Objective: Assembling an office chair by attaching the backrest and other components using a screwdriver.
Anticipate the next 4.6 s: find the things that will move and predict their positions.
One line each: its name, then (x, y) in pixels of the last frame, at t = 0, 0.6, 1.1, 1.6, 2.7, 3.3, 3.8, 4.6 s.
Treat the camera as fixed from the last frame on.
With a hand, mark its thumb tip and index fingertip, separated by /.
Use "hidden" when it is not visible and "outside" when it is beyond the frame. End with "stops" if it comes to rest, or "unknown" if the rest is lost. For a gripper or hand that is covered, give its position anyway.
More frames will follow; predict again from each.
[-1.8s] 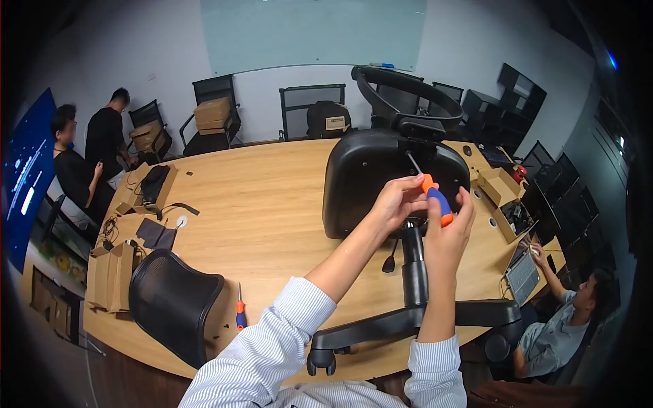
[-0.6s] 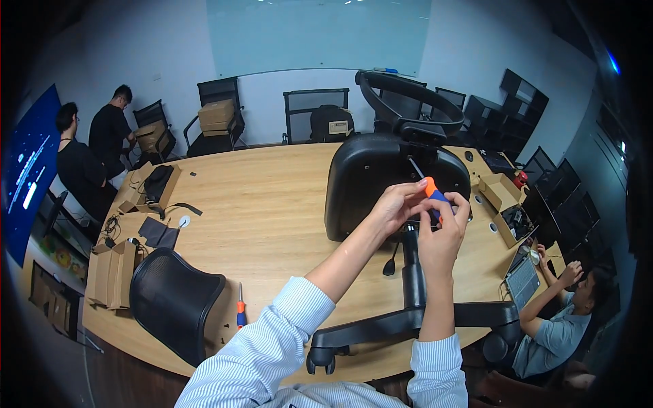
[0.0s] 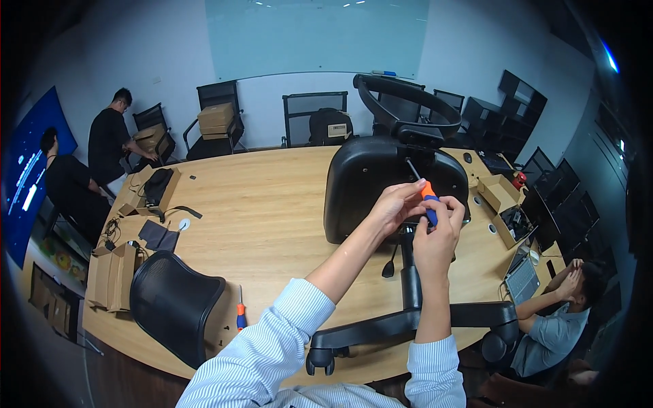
left hand: (420, 180)/(428, 186) (404, 159)/(416, 171) (406, 155)/(409, 161) (403, 148)/(413, 160) (405, 152)/(417, 159) (409, 152)/(414, 161) (404, 153)/(413, 162) (408, 157)/(417, 162)
right hand: (424, 216)/(432, 201) (429, 213)/(435, 199) (426, 206)/(433, 205) (424, 208)/(437, 193) (421, 206)/(432, 199) (422, 202)/(431, 191) (428, 218)/(435, 198) (424, 207)/(433, 197)

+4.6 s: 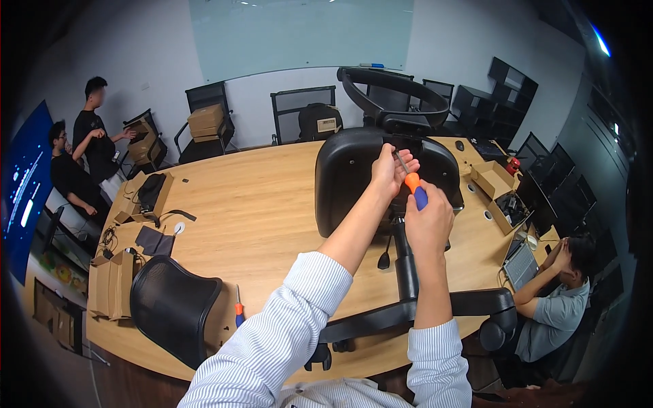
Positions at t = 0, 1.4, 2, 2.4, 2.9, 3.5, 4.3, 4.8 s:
orange and blue screwdriver: (412, 182) (412, 180) (410, 182) (414, 182) (409, 185) (411, 186) (245, 247) (258, 312)
small dark screw: hidden hidden hidden hidden hidden (395, 154) (198, 220) (224, 328)
left hand: (395, 147)/(406, 151) (385, 144)/(397, 147) (393, 143)/(402, 148) (390, 147)/(399, 149) (391, 147)/(395, 150) (390, 147)/(400, 149) (187, 215)/(202, 210) (227, 329)/(228, 329)
right hand: (413, 197)/(422, 186) (420, 195)/(426, 193) (414, 193)/(422, 188) (414, 206)/(420, 189) (409, 207)/(418, 190) (409, 200)/(422, 194) (252, 263)/(257, 253) (267, 320)/(269, 313)

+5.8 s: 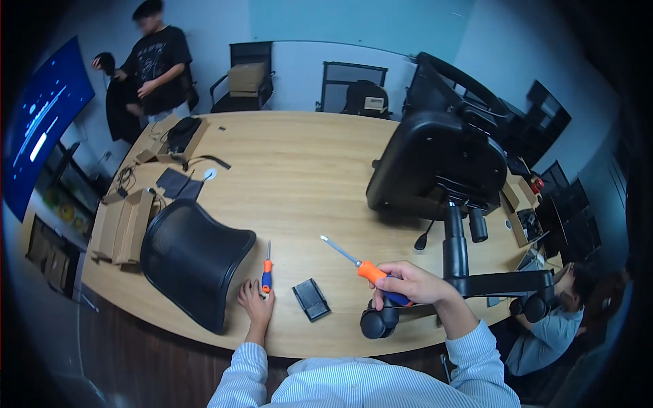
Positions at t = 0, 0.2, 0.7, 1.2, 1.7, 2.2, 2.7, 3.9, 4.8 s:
orange and blue screwdriver: (370, 271) (418, 243) (469, 192) (468, 187) (468, 188) (468, 186) (473, 184) (474, 185) (468, 190)
left hand: (272, 294)/(256, 280) (273, 297)/(257, 286) (457, 143)/(439, 115) (459, 147)/(438, 121) (458, 144)/(439, 124) (459, 144)/(440, 123) (459, 146)/(440, 118) (459, 146)/(442, 127) (460, 145)/(443, 124)
right hand: (375, 285)/(370, 292) (422, 253)/(410, 254) (475, 197)/(463, 195) (473, 194)/(461, 192) (475, 195)/(462, 192) (476, 195)/(463, 191) (481, 191)/(466, 187) (475, 186)/(476, 193) (463, 182)/(460, 187)

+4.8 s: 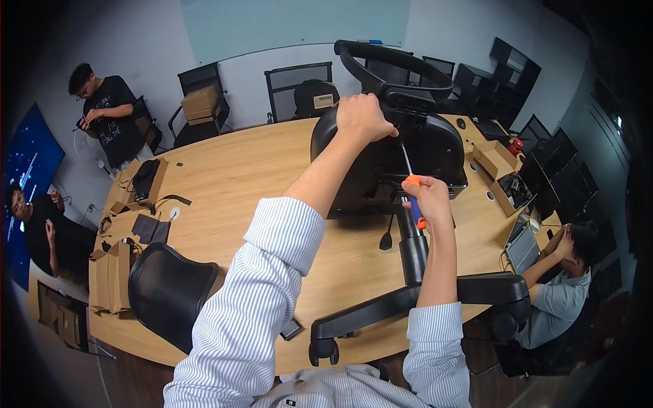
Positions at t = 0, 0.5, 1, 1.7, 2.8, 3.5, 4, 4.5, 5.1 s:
right hand: (405, 176)/(404, 181) (413, 162)/(398, 165) (413, 167)/(397, 167) (415, 159)/(400, 164) (412, 178)/(408, 183) (429, 184)/(442, 178) (419, 198)/(437, 179) (423, 192)/(438, 179) (422, 190)/(429, 187)

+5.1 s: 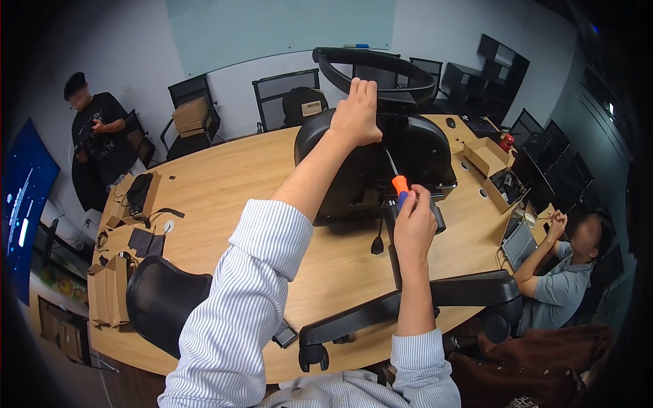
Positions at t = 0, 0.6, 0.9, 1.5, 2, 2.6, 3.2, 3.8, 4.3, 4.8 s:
right hand: (406, 192)/(414, 189) (396, 193)/(393, 200) (393, 195)/(409, 188) (402, 190)/(412, 176) (414, 182)/(433, 175) (406, 189)/(422, 182) (407, 189)/(411, 189) (409, 203)/(417, 185) (412, 197)/(398, 196) (408, 198)/(395, 199)

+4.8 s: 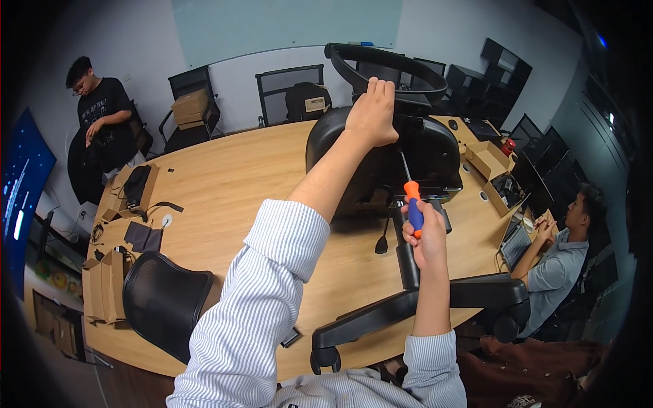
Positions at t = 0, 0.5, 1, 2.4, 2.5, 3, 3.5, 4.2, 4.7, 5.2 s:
orange and blue screwdriver: (411, 191) (415, 188) (415, 186) (416, 187) (414, 188) (416, 189) (417, 190) (417, 168) (414, 155) (408, 156)
right hand: (422, 201)/(409, 201) (423, 197)/(411, 196) (419, 196)/(424, 191) (417, 190)/(420, 192) (417, 191)/(421, 191) (415, 194)/(425, 188) (410, 193)/(424, 188) (409, 152)/(397, 162) (401, 147)/(400, 155) (398, 148)/(405, 152)

